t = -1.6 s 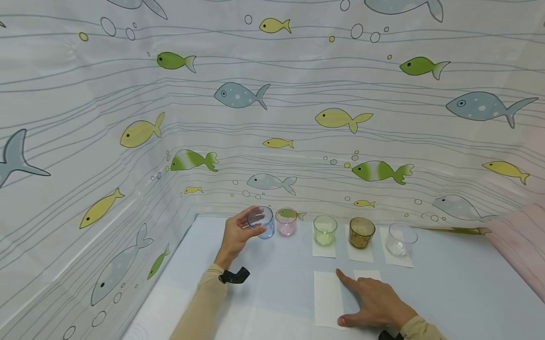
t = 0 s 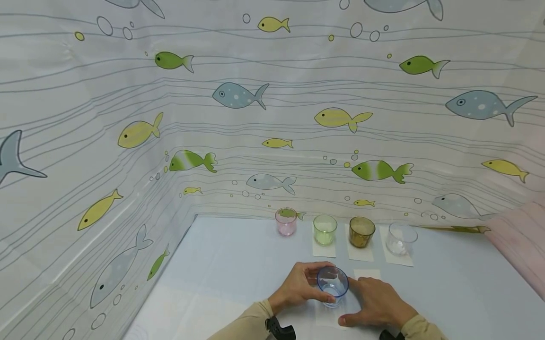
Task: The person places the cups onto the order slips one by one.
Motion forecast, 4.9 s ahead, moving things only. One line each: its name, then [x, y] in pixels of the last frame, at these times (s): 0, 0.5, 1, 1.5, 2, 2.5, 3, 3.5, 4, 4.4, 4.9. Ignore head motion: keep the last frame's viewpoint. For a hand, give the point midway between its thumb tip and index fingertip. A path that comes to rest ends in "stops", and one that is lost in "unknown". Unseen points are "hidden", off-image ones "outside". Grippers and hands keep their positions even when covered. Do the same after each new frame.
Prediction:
left hand: [331, 284] [332, 287] [331, 287] [331, 287] [331, 288] [330, 289] [304, 253] [266, 232] [261, 226] [267, 220] [276, 216]
right hand: [338, 301] [337, 300] [341, 294] [371, 284] [376, 296] stops

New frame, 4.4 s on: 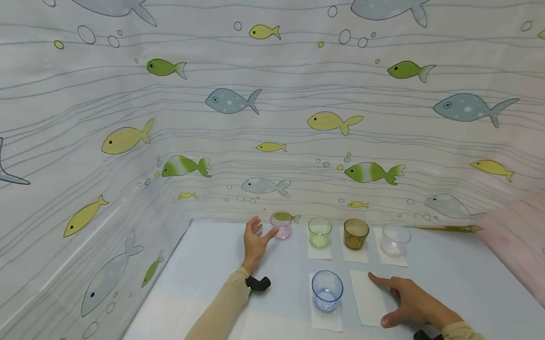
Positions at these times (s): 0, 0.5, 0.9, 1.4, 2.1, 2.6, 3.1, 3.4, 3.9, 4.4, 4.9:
pink translucent cup: [281, 225] [281, 225] [282, 224] [281, 225] [291, 218] [304, 218] [323, 227] [343, 243] [363, 259] [377, 277] [376, 284]
left hand: [262, 224] [271, 219] [277, 222] [276, 221] [288, 214] [299, 214] [319, 223] [339, 240] [361, 256] [376, 271] [378, 279]

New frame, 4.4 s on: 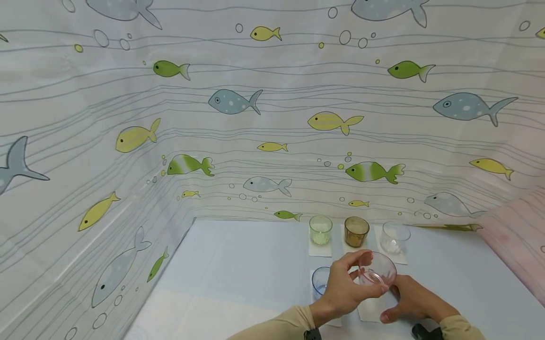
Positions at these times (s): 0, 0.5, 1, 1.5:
pink translucent cup: [376, 274] [376, 281] [380, 290] [376, 288]
left hand: [376, 269] [378, 277] [379, 286] [376, 285]

